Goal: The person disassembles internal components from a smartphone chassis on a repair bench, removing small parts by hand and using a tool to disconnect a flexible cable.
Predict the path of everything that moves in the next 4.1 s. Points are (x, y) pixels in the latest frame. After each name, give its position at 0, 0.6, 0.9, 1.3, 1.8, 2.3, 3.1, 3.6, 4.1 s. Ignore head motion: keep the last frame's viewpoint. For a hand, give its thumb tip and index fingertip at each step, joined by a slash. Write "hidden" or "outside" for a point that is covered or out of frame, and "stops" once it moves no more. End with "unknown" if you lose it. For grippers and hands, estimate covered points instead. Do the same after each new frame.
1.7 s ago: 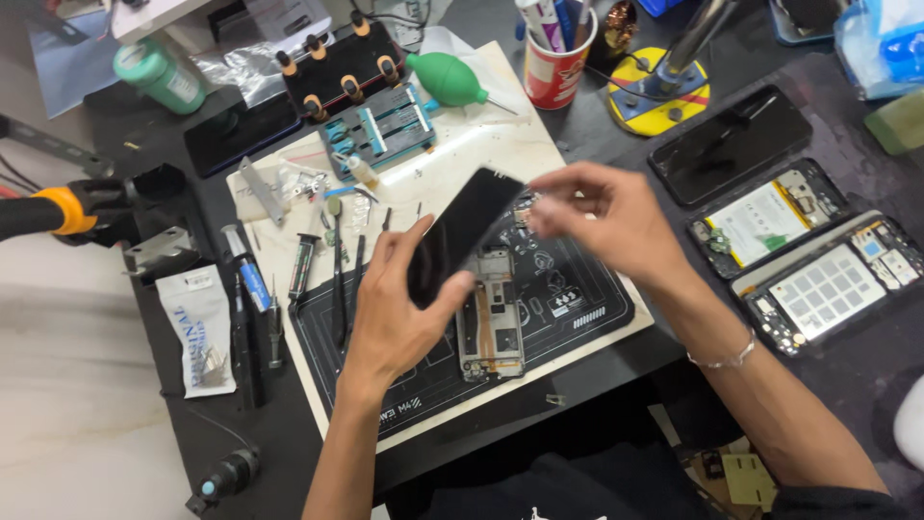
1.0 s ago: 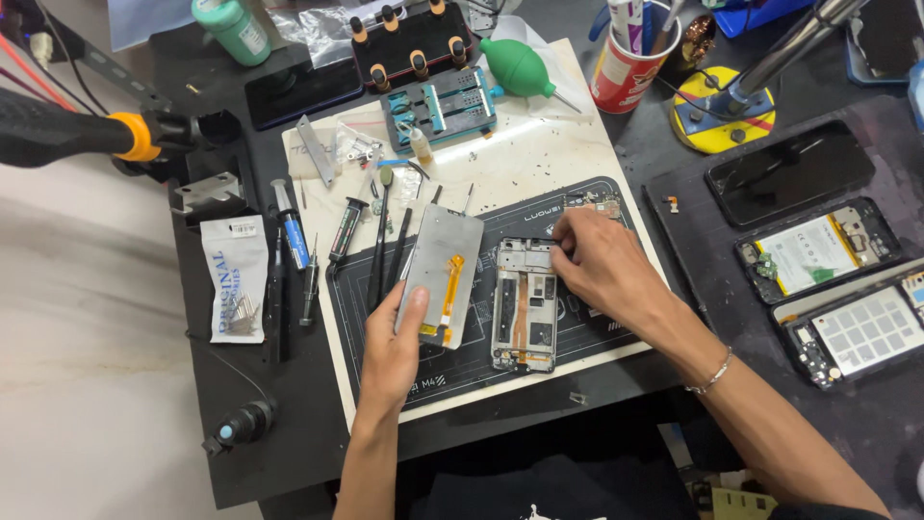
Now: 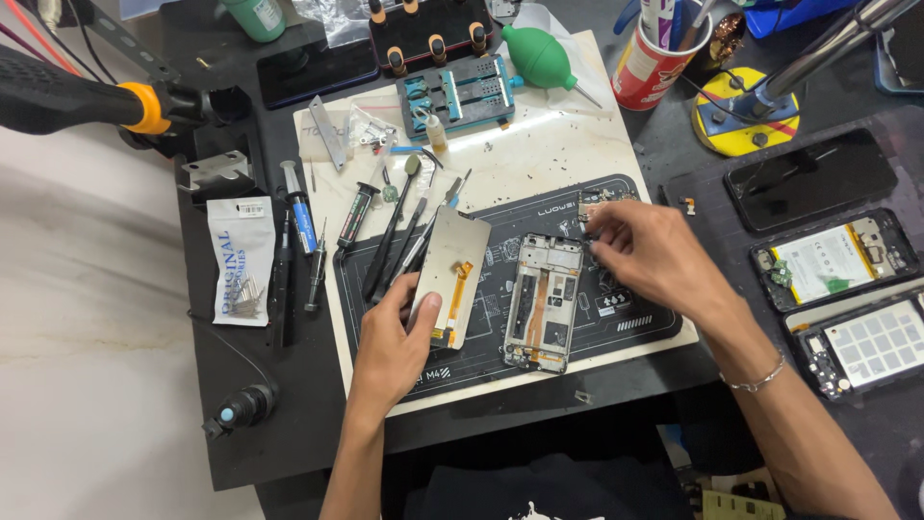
phone display panel with silver back and orange flex cable: (450, 277) (476, 279) (497, 280) stops
phone chassis midframe: (543, 303) (543, 303) (543, 303) (543, 303) (554, 302) (553, 299) (584, 261) (581, 259) (577, 264)
left hand: (435, 293)/(437, 280) (467, 293)/(436, 297) (470, 290)/(433, 299) (512, 299)/(490, 309) (530, 306)/(520, 307) (537, 302)/(514, 274) (525, 236)/(517, 249) (537, 262)/(536, 246) (538, 269)/(533, 254)
right hand: (594, 247)/(593, 226) (589, 284)/(608, 254) (566, 265)/(595, 279) (585, 269)/(598, 280) (593, 263)/(597, 276) (590, 291)/(583, 273) (629, 237)/(554, 246) (625, 241)/(558, 246) (621, 259)/(565, 237)

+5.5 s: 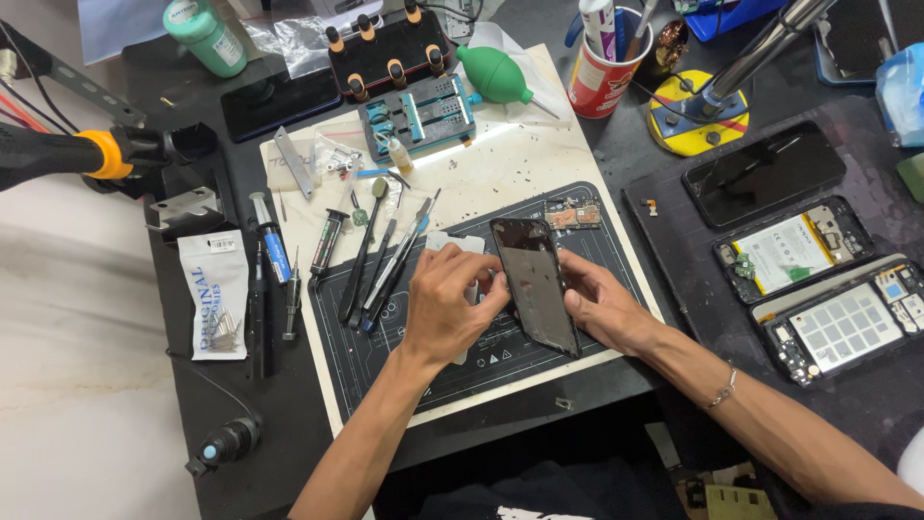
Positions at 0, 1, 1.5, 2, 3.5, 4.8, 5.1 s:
right hand: (570, 296)/(531, 263) (569, 288)/(532, 259) (571, 279)/(535, 254) (578, 264)/(535, 245) (565, 298)/(532, 269) (571, 278)/(540, 254) (564, 290)/(535, 261)

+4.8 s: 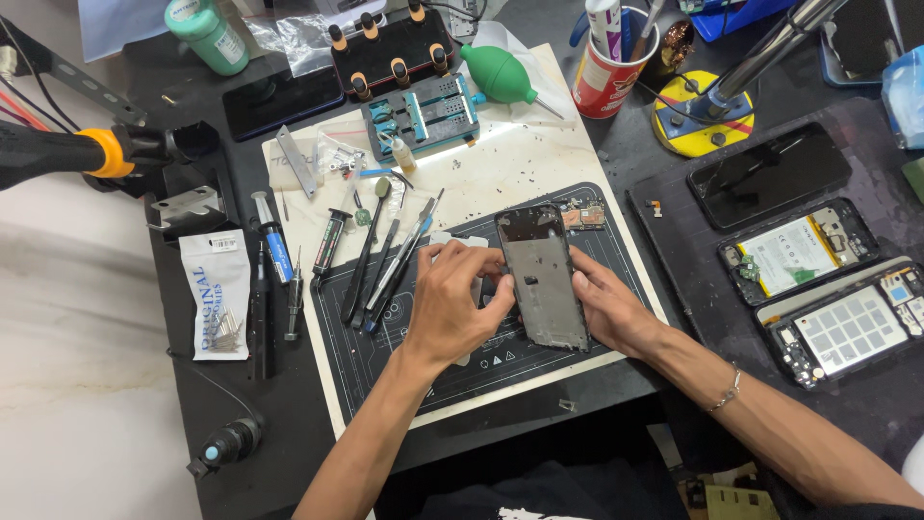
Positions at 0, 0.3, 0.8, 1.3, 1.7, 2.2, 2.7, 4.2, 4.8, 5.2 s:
phone chassis midframe: (541, 276) (537, 283) (539, 279) (543, 273) (540, 271) (531, 278) (540, 267) (549, 250) stops
left hand: (506, 283)/(502, 265) (505, 273)/(499, 274) (509, 278)/(503, 268) (504, 271)/(504, 258) (506, 268)/(506, 259) (512, 258)/(506, 247) (508, 261)/(506, 247) (507, 261)/(505, 246) (502, 258)/(498, 252) (509, 265)/(503, 247)
right hand: (575, 277)/(543, 253) (567, 289)/(538, 260) (571, 284)/(539, 259) (574, 278)/(542, 253) (566, 285)/(536, 253) (547, 305)/(529, 259) (567, 277)/(537, 245) (589, 236)/(534, 240) (577, 251)/(531, 231) (583, 242)/(533, 239)

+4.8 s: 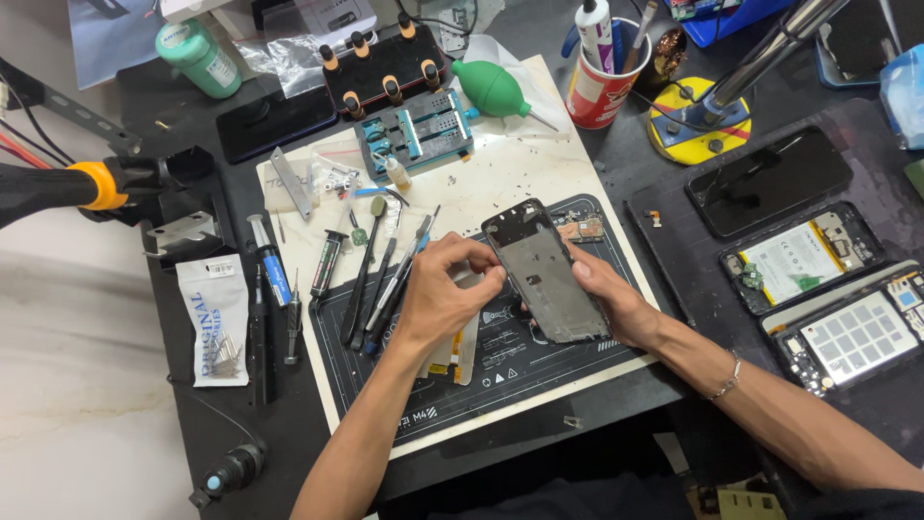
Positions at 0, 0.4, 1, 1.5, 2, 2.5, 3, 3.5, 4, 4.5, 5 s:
phone chassis midframe: (544, 272) (548, 269) (541, 283) (542, 281) (543, 281) (538, 289) (544, 279) (535, 294) (536, 291) stops
right hand: (575, 265)/(529, 245) (581, 255)/(532, 252) (567, 284)/(529, 263) (568, 279)/(528, 261) (566, 283)/(529, 265) (552, 299)/(526, 273) (566, 278)/(529, 258) (548, 309)/(522, 275) (551, 301)/(527, 274) (551, 297)/(528, 264) (553, 297)/(531, 261)

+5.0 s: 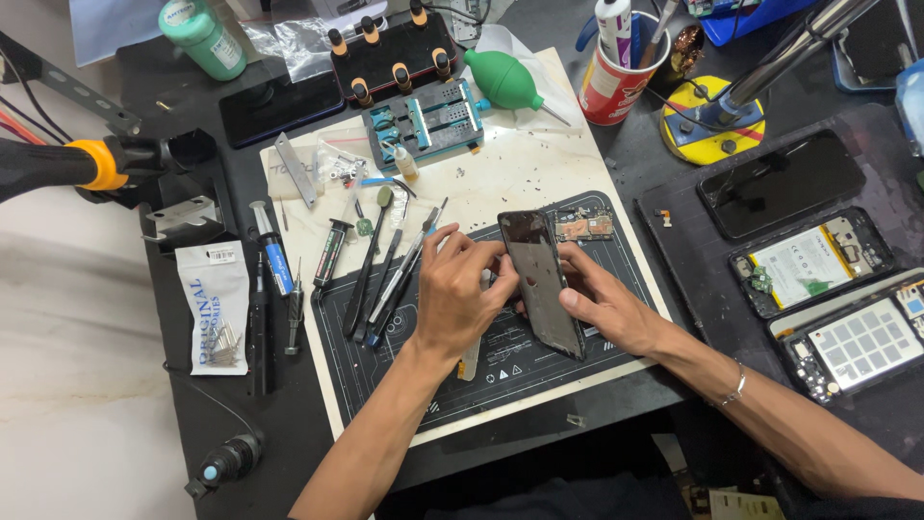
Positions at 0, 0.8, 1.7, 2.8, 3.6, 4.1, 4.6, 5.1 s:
left hand: (508, 259)/(504, 253) (507, 268)/(499, 212) (505, 267)/(501, 213) (501, 257)/(499, 217) stops

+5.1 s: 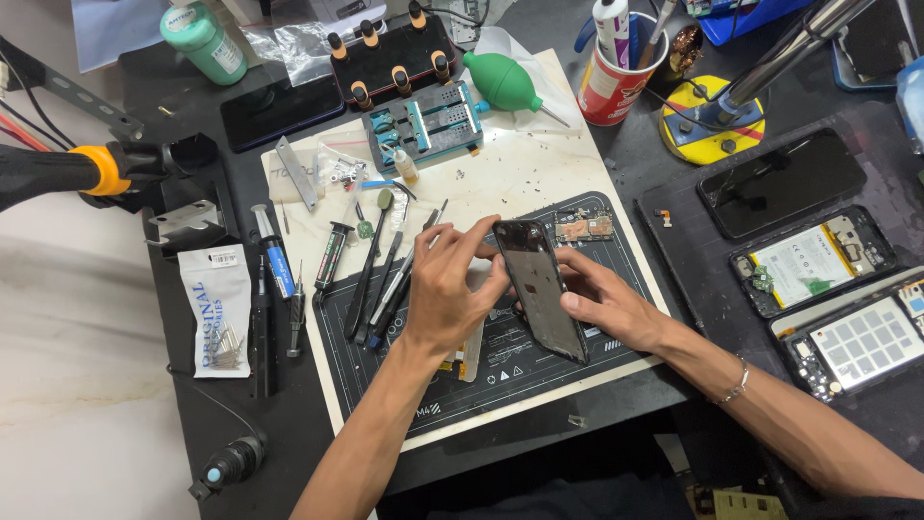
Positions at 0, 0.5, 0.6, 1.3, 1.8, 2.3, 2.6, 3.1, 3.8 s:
left hand: (498, 261)/(496, 220) (504, 270)/(494, 217) (503, 268)/(496, 219) (499, 273)/(493, 218) (501, 268)/(492, 227) (487, 261)/(487, 231) stops

